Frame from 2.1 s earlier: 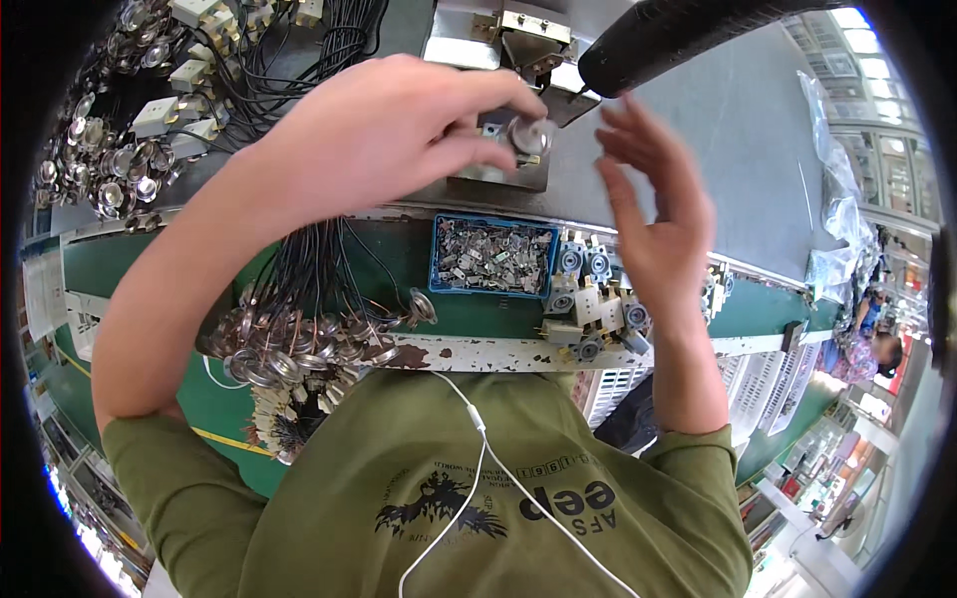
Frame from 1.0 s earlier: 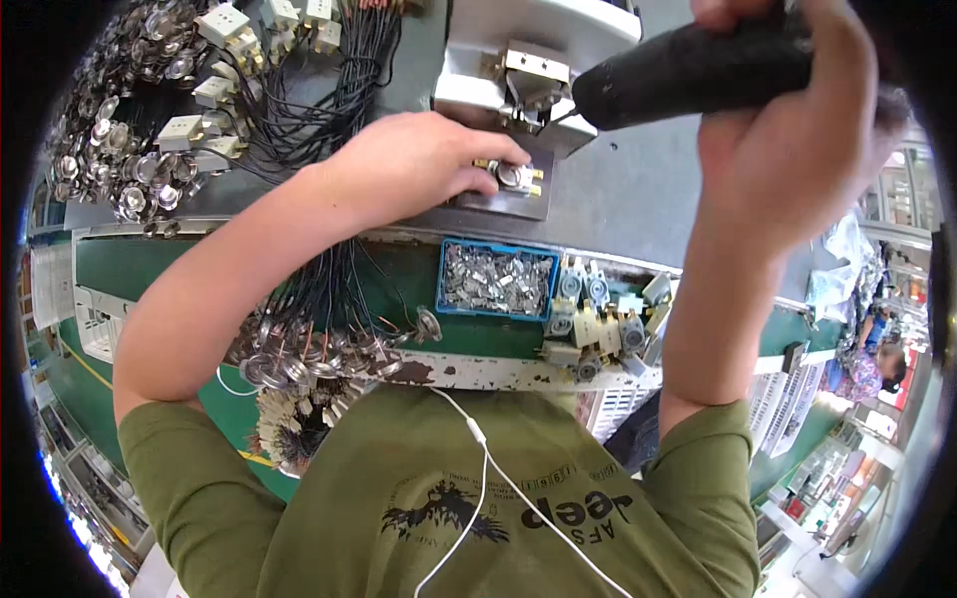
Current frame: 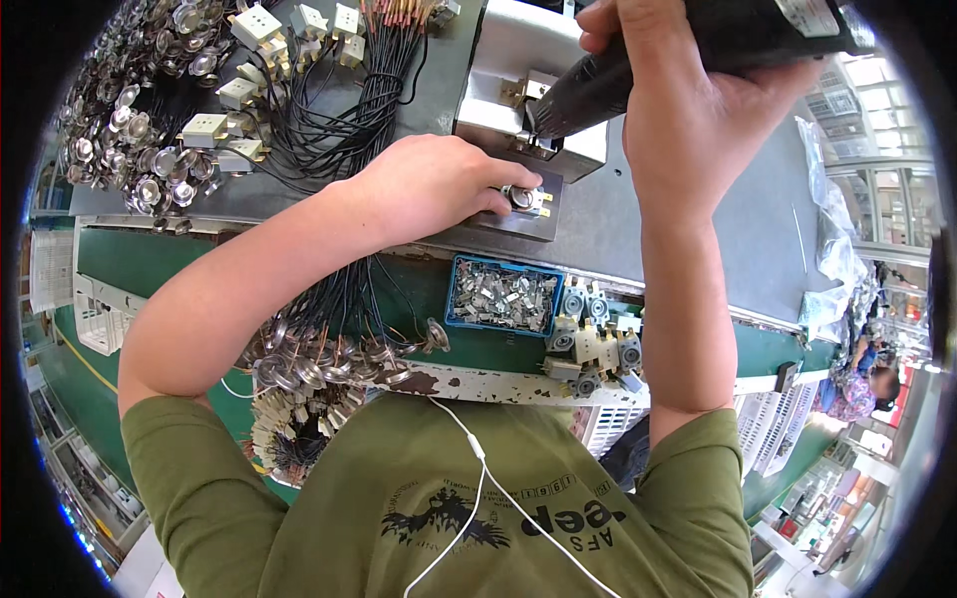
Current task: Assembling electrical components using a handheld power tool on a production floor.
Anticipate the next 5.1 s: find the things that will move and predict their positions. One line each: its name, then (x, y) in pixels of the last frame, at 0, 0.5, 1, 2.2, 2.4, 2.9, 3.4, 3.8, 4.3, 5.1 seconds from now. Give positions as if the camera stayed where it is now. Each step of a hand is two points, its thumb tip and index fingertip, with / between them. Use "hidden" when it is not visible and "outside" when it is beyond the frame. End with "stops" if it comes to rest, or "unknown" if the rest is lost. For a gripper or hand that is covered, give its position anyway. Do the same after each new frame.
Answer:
black electric screwdriver: (700, 36) (686, 35) (732, 126) (644, 155) (716, 164) (750, 102) (663, 27) (687, 64) (691, 117) (604, 80)
left hand: (499, 210)/(528, 186) (500, 210)/(526, 183) (502, 207)/(522, 179) (497, 201)/(518, 174) (482, 295)/(485, 289) (511, 311)/(513, 294) (501, 299)/(506, 288) (495, 194)/(488, 181) (486, 209)/(483, 199) (491, 210)/(488, 177)
right hand: outside outside (639, 44)/(659, 43) (647, 83)/(681, 51) (809, 130)/(810, 96) (719, 22)/(746, 24) outside outside (600, 45)/(647, 25) (483, 52)/outside

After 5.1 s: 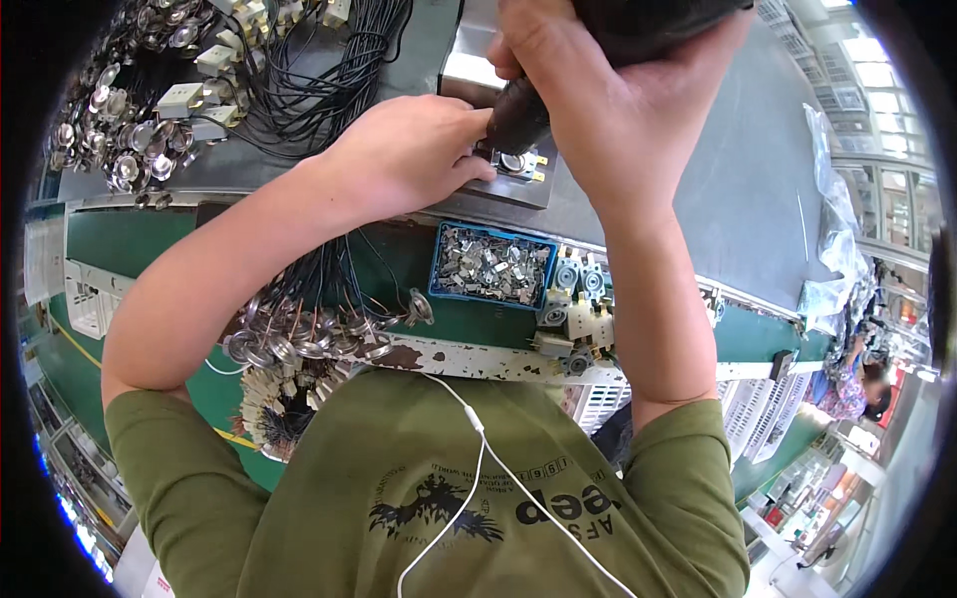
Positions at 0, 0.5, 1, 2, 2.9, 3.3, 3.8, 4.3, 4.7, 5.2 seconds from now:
black electric screwdriver: (606, 30) (588, 23) (655, 127) (718, 36) stops
thermostat body with brass terminals: hidden hidden hidden (559, 209) (521, 163) stops
metal sensor disc with black lead: hidden hidden hidden hidden hidden hidden (559, 270) (574, 271) (552, 220) (550, 206)
left hand: (480, 175)/(477, 140) (482, 175)/(472, 142) (474, 200)/(501, 181) (441, 153)/(444, 136) (309, 101)/(322, 75) (427, 123)/(443, 102) (498, 161)/(506, 149) (510, 203)/(518, 175) (460, 192)/(472, 172) (479, 215)/(512, 173)
right hand: outside outside (744, 20)/(760, 6) (565, 236)/(569, 193) (375, 292)/(382, 282) (560, 242)/(551, 211) (526, 276)/(529, 228) (549, 275)/(564, 243) (564, 217)/(529, 186) (564, 204)/(532, 174)

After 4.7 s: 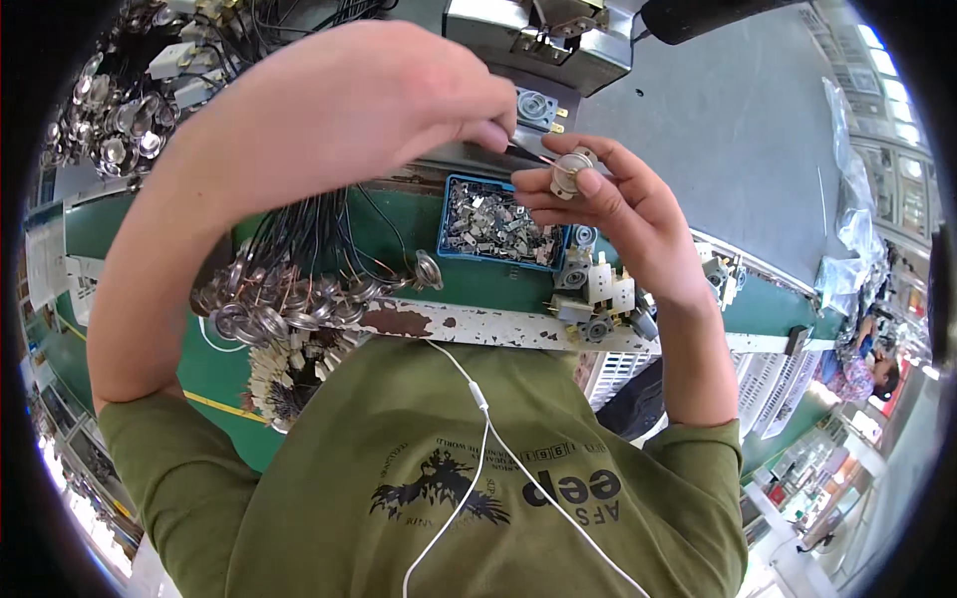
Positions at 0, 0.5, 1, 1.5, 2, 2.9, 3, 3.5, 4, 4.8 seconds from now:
black electric screwdriver: (710, 12) (710, 12) (710, 12) (710, 12) (710, 12) outside outside outside outside (760, 39)
metal sensor disc with black lead: (571, 173) (561, 157) (572, 131) (529, 162) (527, 106) stops
left hand: (467, 142)/(480, 119) (490, 164)/(526, 119) (466, 136)/(487, 124) (488, 174)/(480, 140) (506, 126)/(519, 93) stops
right hand: (584, 171)/(543, 139) (583, 157)/(547, 126) (590, 125)/(556, 97) (532, 185)/(510, 138) (842, 127)/(874, 74) unknown

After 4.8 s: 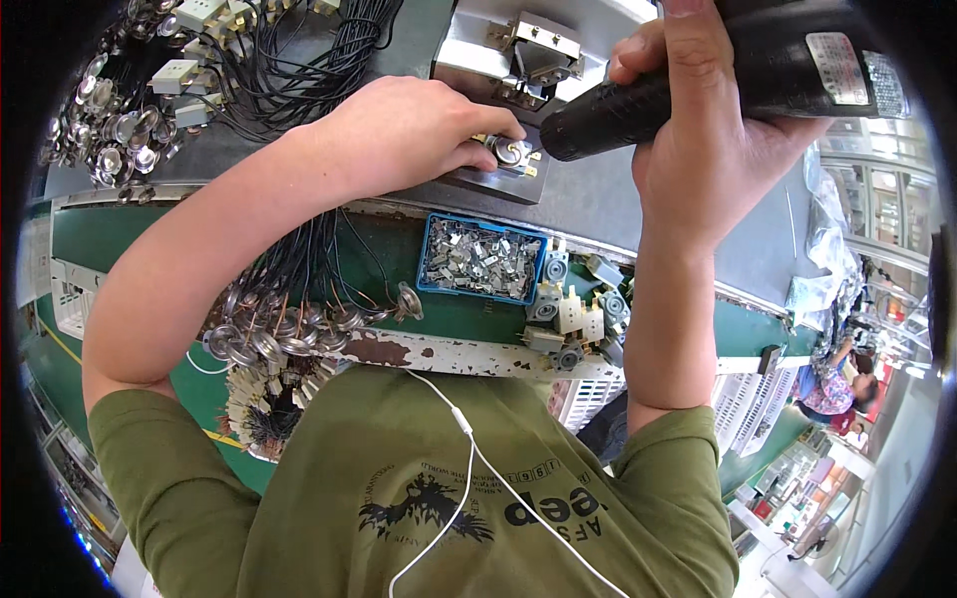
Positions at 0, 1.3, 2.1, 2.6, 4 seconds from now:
black electric screwdriver: (725, 82) (715, 117) (751, 41) outside (656, 45)
left hand: (485, 163)/(503, 137) (477, 245)/(470, 248) (471, 271)/(477, 263) (478, 264)/(482, 257) (459, 168)/(460, 157)
right hand: outside (749, 40)/(738, 22) outside unknown

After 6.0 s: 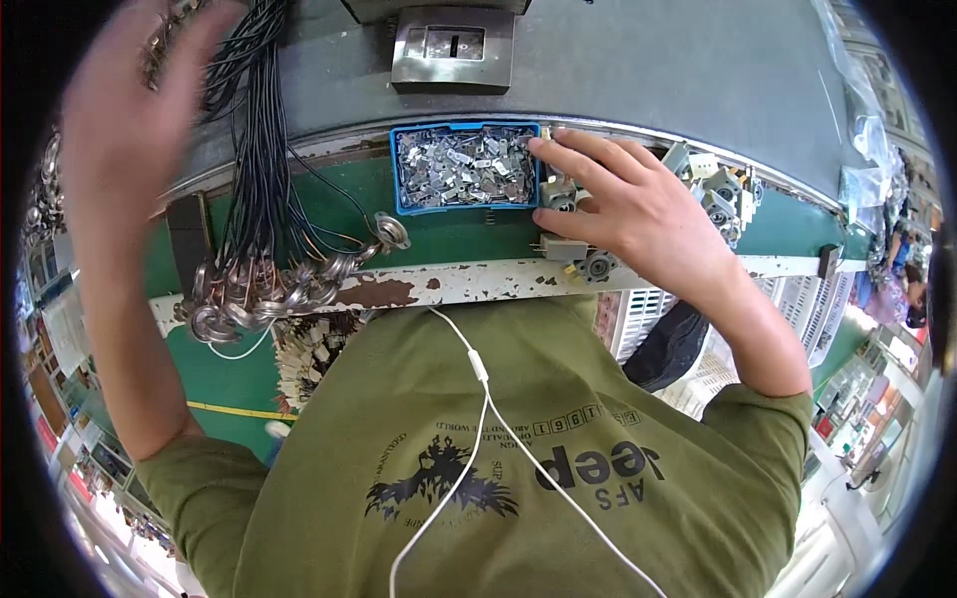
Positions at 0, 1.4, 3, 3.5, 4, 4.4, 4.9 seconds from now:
right hand: (596, 221)/(552, 214) (493, 65)/(459, 31) (315, 150)/(331, 155) (478, 102)/(450, 61) (498, 81)/(496, 47) (493, 74)/(479, 48) (489, 107)/(477, 74)

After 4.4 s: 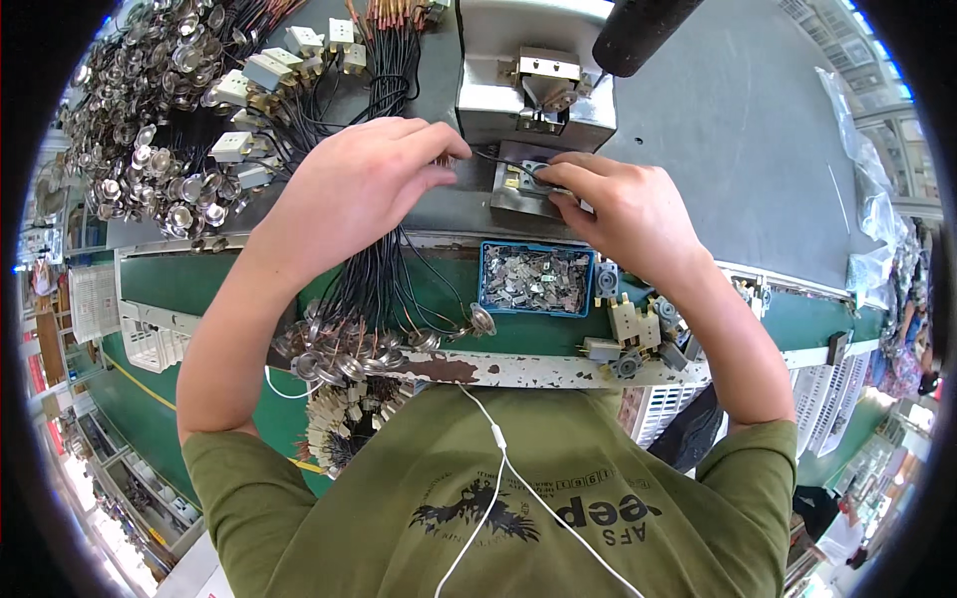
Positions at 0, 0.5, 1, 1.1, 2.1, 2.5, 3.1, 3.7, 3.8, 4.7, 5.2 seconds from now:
metal sensor disc with black lead: hidden hidden hidden hidden (618, 270) (621, 240) (585, 221) (611, 258) (619, 249) (542, 225) (536, 248)
left hand: (445, 177)/(447, 155) (439, 164)/(435, 144) (377, 146)/(378, 127) (393, 143)/(390, 124) (530, 197)/(538, 176) (522, 244)/(520, 223) (478, 219)/(485, 206) (475, 231)/(476, 218) (471, 235)/(474, 222) (499, 238)/(480, 213) (493, 258)/(534, 230)
right hand: (559, 201)/(550, 179) (555, 232)/(549, 204) (537, 294)/(510, 283) (559, 260)/(532, 255) (593, 292)/(597, 226) (597, 264)/(599, 215) (591, 218)/(559, 184) (598, 246)/(580, 197) (598, 251)/(573, 206) (551, 242)/(522, 204) (609, 209)/(603, 147)

